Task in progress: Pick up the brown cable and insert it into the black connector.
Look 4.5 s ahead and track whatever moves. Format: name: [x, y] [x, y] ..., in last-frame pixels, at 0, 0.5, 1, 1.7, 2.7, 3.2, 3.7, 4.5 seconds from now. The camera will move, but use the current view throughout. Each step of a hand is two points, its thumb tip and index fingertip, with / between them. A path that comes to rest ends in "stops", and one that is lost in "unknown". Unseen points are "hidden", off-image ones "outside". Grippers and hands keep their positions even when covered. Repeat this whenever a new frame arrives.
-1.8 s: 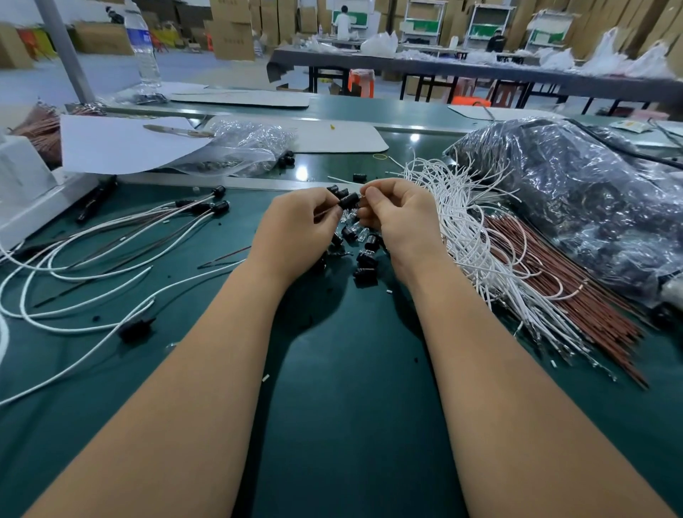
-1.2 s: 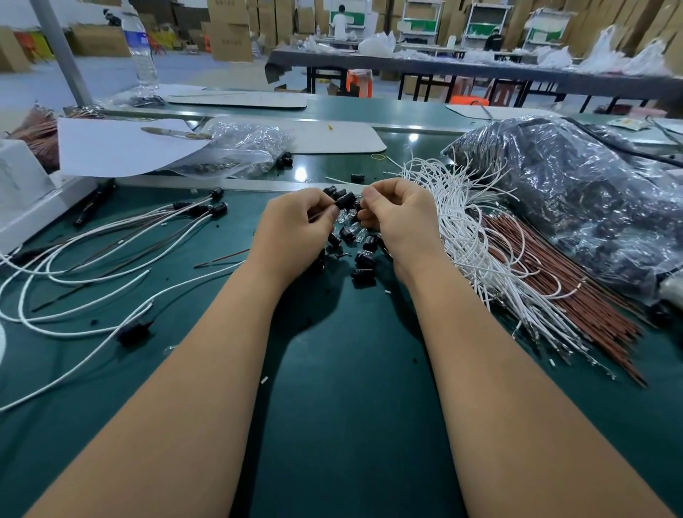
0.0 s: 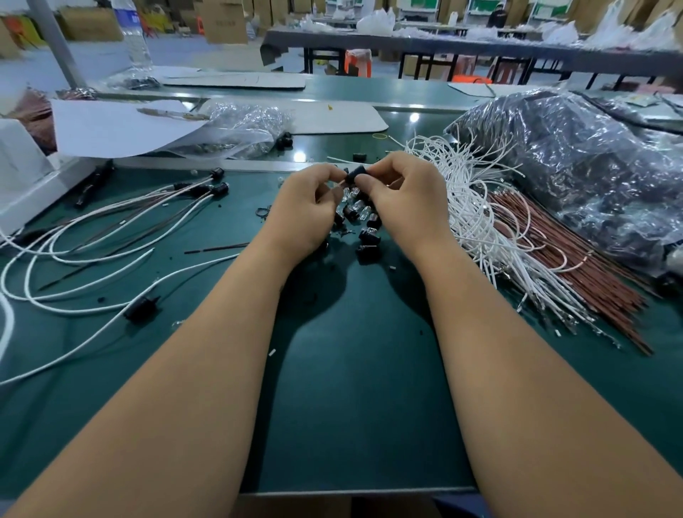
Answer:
black connector with white and brown cables: [355, 174] [323, 164] [335, 176] [345, 172] [356, 182] [360, 182] [351, 177] [348, 180]
left hand: [338, 188]/[349, 182] [320, 170]/[321, 179] [329, 182]/[331, 191] [339, 180]/[341, 187] [345, 188]/[350, 190] [344, 186]/[353, 193] [337, 180]/[347, 196] [336, 179]/[337, 194]
right hand: [360, 175]/[363, 176] [377, 215]/[362, 211] [373, 189]/[369, 187] [383, 152]/[370, 172] [370, 165]/[369, 163] [368, 160]/[375, 167] [365, 154]/[371, 166] [360, 167]/[362, 177]

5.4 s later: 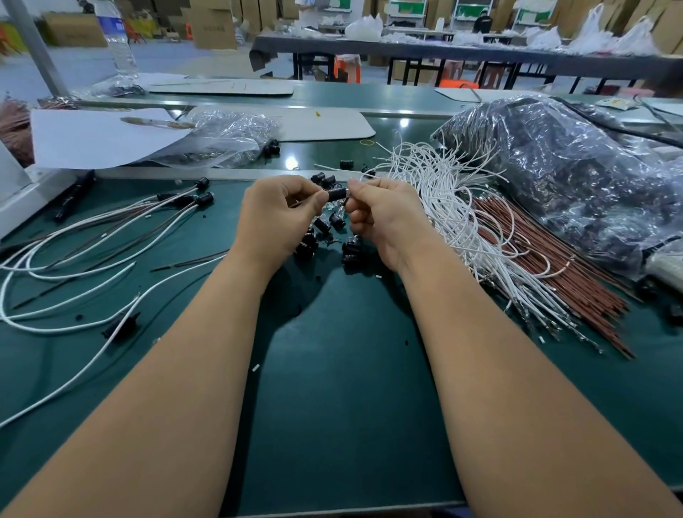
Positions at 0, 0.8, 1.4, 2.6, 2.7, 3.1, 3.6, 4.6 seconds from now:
black connector with white and brown cables: [337, 194] [333, 196] [303, 173] [326, 190] [327, 188] [306, 178] [315, 184] [338, 191]
left hand: [323, 195]/[326, 201] [322, 193]/[323, 203] [292, 179]/[303, 176] [318, 197]/[324, 201] [315, 195]/[322, 199] [293, 188]/[303, 188] [304, 192]/[312, 196] [326, 196]/[334, 199]
right hand: [347, 183]/[353, 191] [346, 192]/[351, 198] [366, 220]/[338, 215] [351, 179]/[350, 172] [354, 171]/[354, 178] [346, 225]/[312, 190] [345, 195]/[341, 198] [352, 174]/[351, 177]

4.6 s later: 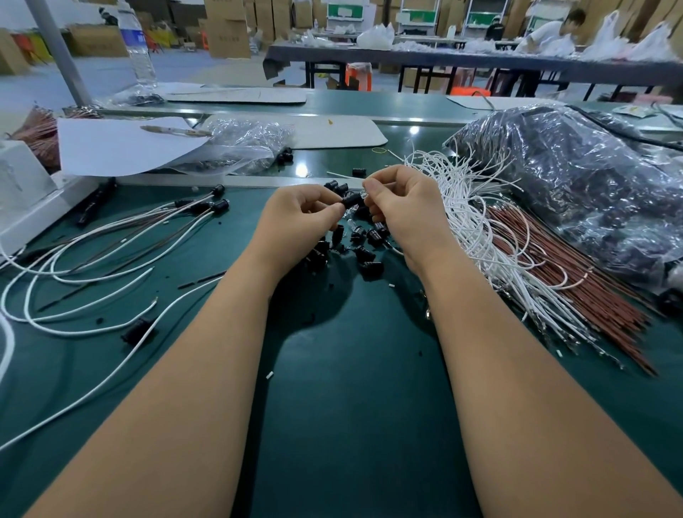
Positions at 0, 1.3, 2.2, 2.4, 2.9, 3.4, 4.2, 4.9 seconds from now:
black connector with white and brown cables: [351, 200] [347, 201] [349, 207] [347, 207] [353, 206] [352, 213] [338, 198] [317, 173]
left hand: [340, 205]/[348, 208] [337, 201]/[337, 213] [340, 211]/[337, 218] [339, 209]/[337, 217] [344, 206]/[343, 213] [343, 212]/[340, 218] [327, 199]/[331, 207] [319, 174]/[323, 170]
right hand: [365, 183]/[364, 186] [360, 190]/[362, 197] [358, 196]/[363, 206] [356, 194]/[363, 206] [361, 189]/[370, 203] [358, 199]/[365, 212] [383, 182]/[378, 192] [365, 189]/[361, 181]

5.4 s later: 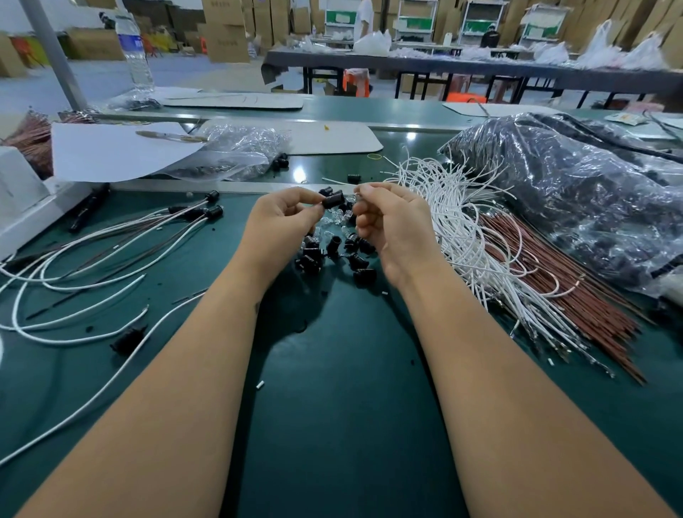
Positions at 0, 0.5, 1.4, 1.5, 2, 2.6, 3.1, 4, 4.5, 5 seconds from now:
black connector with white and brown cables: [333, 200] [342, 207] [341, 216] [340, 214] [338, 213] [342, 209] [340, 213] [346, 208] [351, 189] [200, 181]
left hand: [321, 206]/[328, 204] [334, 210]/[336, 214] [334, 217]/[329, 217] [335, 216]/[329, 219] [329, 210]/[322, 218] [335, 209]/[331, 216] [334, 212]/[329, 219] [343, 207]/[346, 216] [328, 196]/[339, 205] [145, 185]/[150, 190]
right hand: [359, 191]/[356, 191] [355, 196]/[353, 202] [350, 206]/[352, 210] [350, 207]/[351, 211] [345, 204]/[353, 213] [354, 201]/[355, 207] [345, 205]/[352, 214] [346, 191]/[352, 201] [362, 178]/[366, 186] [372, 203]/[368, 194]

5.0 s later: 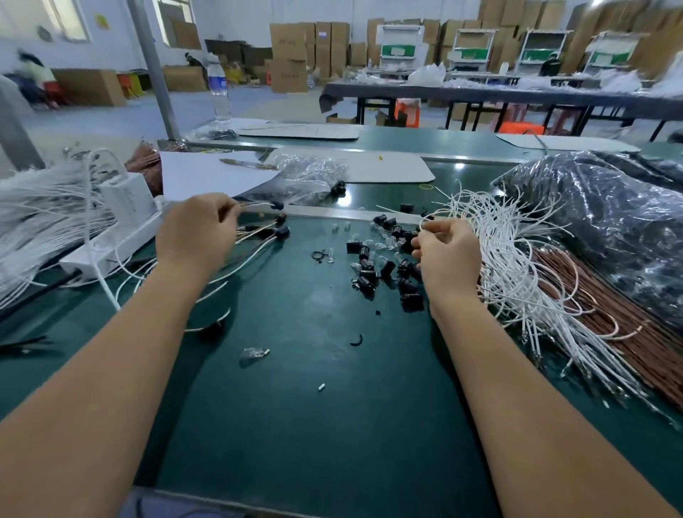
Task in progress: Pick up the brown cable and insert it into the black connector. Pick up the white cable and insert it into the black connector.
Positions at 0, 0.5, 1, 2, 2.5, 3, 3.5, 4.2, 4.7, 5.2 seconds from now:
black connector with white and brown cables: [276, 206] [271, 214] [266, 222] stops
white cable: hidden [472, 224] [459, 244] [454, 217] [404, 229] [394, 230] [391, 230] [393, 241] [427, 225] [423, 228]
left hand: [234, 207]/[236, 212] [259, 200]/[271, 174] [383, 242]/[402, 241] [412, 230]/[407, 241] [394, 225]/[395, 229] [381, 222]/[384, 225] [382, 226]/[383, 226] [387, 245]/[378, 250] [393, 260]/[395, 257] [373, 226]/[379, 225]
right hand: [426, 233]/[423, 225] [474, 253]/[463, 247] [488, 230]/[479, 236] [513, 209]/[495, 219] [421, 232]/[411, 222] [406, 229]/[403, 238] [407, 231]/[402, 237] [406, 238]/[398, 239] [436, 224]/[428, 228] [418, 226]/[413, 228]

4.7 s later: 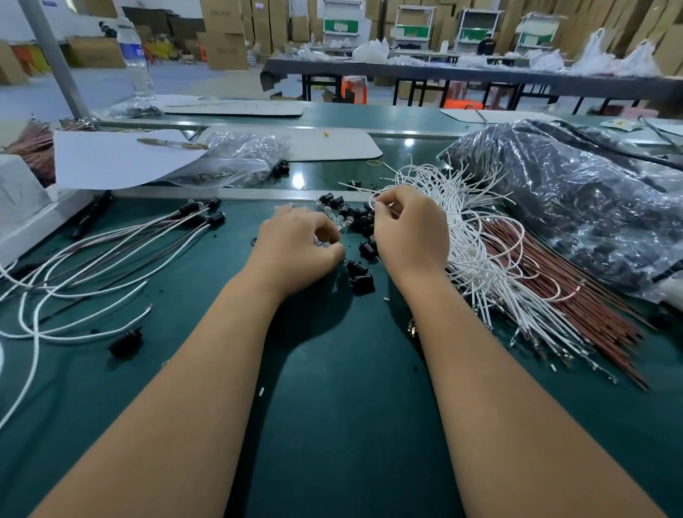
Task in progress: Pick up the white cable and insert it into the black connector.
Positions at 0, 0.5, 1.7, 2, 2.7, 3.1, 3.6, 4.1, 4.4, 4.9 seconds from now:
white cable: [374, 201] [369, 204] [337, 212] [334, 217] [342, 215] stops
small black connector: hidden [304, 208] [302, 205] [312, 208] [329, 211] [329, 214] [329, 208] [330, 213] [332, 209] [332, 215]
left hand: [340, 242]/[342, 238] [316, 206]/[321, 204] [306, 217]/[302, 196] [312, 218]/[315, 196] [326, 218]/[322, 202] [324, 212]/[322, 209] [324, 210]/[322, 208] [326, 218]/[324, 208] [327, 218]/[324, 207] [330, 225]/[327, 209]
right hand: [383, 200]/[375, 205] [363, 203]/[359, 206] [341, 215]/[336, 216] [339, 221]/[332, 220] [347, 211]/[348, 219] [350, 214]/[349, 224] [345, 217]/[345, 225] [346, 214]/[345, 218] [345, 213]/[342, 222] [345, 212]/[342, 225]

